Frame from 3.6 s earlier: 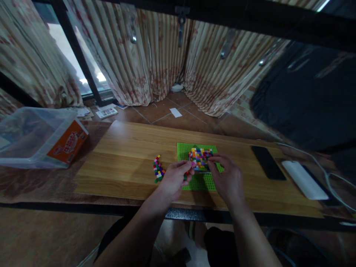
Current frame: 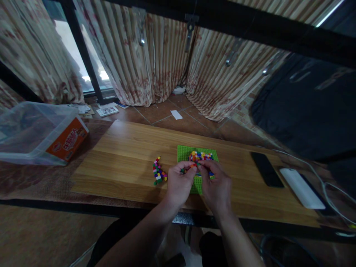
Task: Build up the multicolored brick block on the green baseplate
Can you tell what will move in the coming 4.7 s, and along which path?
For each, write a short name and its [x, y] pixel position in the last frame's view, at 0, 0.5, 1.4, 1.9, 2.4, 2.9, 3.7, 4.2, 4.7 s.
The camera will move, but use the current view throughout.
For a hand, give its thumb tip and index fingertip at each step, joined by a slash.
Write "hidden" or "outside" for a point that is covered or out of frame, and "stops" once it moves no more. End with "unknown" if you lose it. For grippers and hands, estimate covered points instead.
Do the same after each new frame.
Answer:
small red brick: [192, 166] [184, 162] [187, 164] [187, 164] [192, 163] [196, 167] hidden hidden hidden
left hand: [198, 168]/[196, 167] [183, 163]/[183, 164] [186, 165]/[186, 167] [185, 165]/[185, 165] [193, 164]/[191, 167] [198, 168]/[195, 172] [186, 165]/[186, 167] stops
right hand: [201, 166]/[198, 164] [209, 168]/[206, 166] [207, 166]/[208, 169] [204, 164]/[208, 169] [205, 164]/[207, 167] [200, 169]/[194, 166] [203, 169]/[199, 168] [201, 169]/[201, 170] [208, 165]/[207, 164]

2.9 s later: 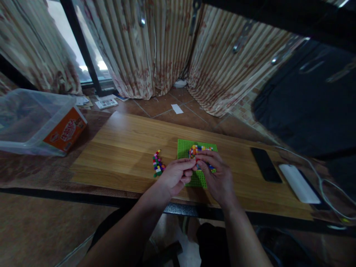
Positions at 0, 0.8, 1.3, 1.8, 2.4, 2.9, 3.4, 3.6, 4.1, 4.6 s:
small orange brick: hidden [188, 158] [188, 157] [188, 157] [188, 157] [190, 160] [194, 160] [199, 159] hidden hidden
left hand: [198, 161]/[195, 165] [187, 158]/[186, 160] [188, 158]/[187, 160] [187, 158]/[187, 160] [188, 158]/[188, 160] [191, 160]/[189, 163] [195, 161]/[195, 165] [177, 156]/[179, 155] [179, 157]/[177, 151] [186, 164]/[185, 153]
right hand: [200, 162]/[194, 159] [203, 162]/[199, 162] [201, 162]/[201, 164] [208, 159]/[207, 158] [201, 157]/[207, 151] [205, 157]/[208, 149] [198, 161]/[194, 161] [205, 160]/[200, 159] [199, 161]/[197, 163] [198, 161]/[198, 164]

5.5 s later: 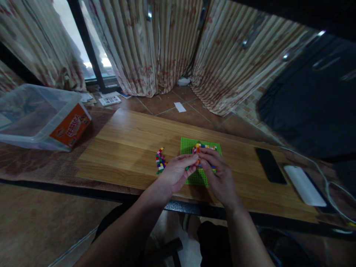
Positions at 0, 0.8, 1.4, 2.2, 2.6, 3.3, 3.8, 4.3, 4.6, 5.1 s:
left hand: [199, 157]/[197, 157] [201, 156]/[199, 164] [199, 158]/[196, 164] [198, 160]/[198, 166] [200, 165]/[203, 166] [179, 148]/[190, 149] [178, 144]/[196, 146] [195, 154]/[195, 158] [197, 156]/[198, 162] [200, 160]/[198, 166]
right hand: [203, 162]/[195, 156] [203, 161]/[195, 157] [205, 159]/[201, 156] [200, 161]/[199, 160] [201, 160]/[200, 160] [205, 161]/[202, 158] [189, 170]/[187, 164] [200, 161]/[196, 158] [201, 160]/[197, 158] [201, 163]/[197, 164]

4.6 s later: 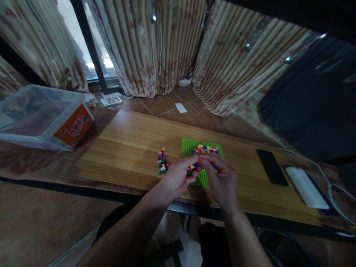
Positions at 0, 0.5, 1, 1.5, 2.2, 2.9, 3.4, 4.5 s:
left hand: [200, 157]/[201, 162] [202, 161]/[200, 167] [200, 156]/[199, 165] [204, 159]/[201, 168] [192, 157]/[196, 156] [193, 155]/[197, 154] [193, 156]/[198, 153] [203, 160]/[199, 162]
right hand: [204, 161]/[199, 159] [204, 163]/[200, 165] [204, 165]/[203, 161] [204, 164]/[199, 165] [189, 173]/[185, 167] [198, 166]/[191, 161] [194, 166]/[188, 161] [201, 163]/[200, 160]

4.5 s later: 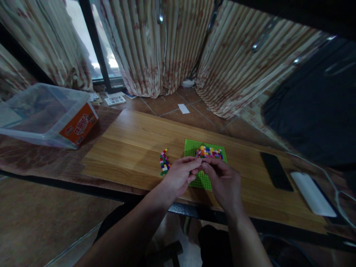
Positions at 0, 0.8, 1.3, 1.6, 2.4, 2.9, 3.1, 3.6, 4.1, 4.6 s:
small red brick: hidden hidden hidden hidden hidden [206, 162] [204, 160] [212, 158] [218, 166] [223, 168]
small white brick: hidden hidden hidden hidden [191, 163] [200, 159] [200, 159] [200, 157] [194, 155] [194, 156]
left hand: [206, 161]/[202, 163] [191, 154]/[201, 152] [182, 147]/[197, 148] [187, 150]/[199, 150] [190, 155]/[198, 154] [201, 155]/[198, 160] [205, 157]/[200, 160] [205, 158]/[200, 162] [196, 153]/[192, 157] [196, 154]/[192, 158]
right hand: [203, 164]/[202, 161] [202, 165]/[199, 159] [191, 173]/[188, 166] [192, 170]/[188, 165] [197, 167]/[194, 160] [207, 163]/[206, 158] [206, 161]/[205, 157] [214, 159]/[212, 158] [219, 167]/[217, 168] [226, 168]/[222, 170]

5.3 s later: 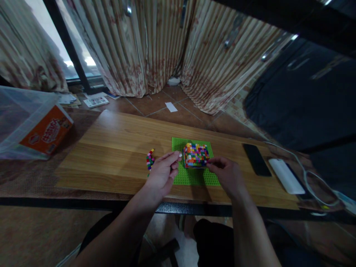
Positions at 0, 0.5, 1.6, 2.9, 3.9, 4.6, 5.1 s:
small white brick: [180, 155] [185, 157] [194, 159] [205, 163] [205, 163] hidden hidden
left hand: [183, 153]/[179, 157] [188, 157]/[186, 158] [195, 161]/[192, 161] [184, 155]/[180, 157] [188, 157]/[185, 162] [176, 156]/[179, 153] [175, 157]/[178, 152]
right hand: [206, 163]/[207, 163] [218, 158]/[218, 157] [195, 160]/[194, 161] [206, 163]/[205, 164] [207, 160]/[205, 160] [212, 160]/[209, 159] [205, 164]/[204, 164]

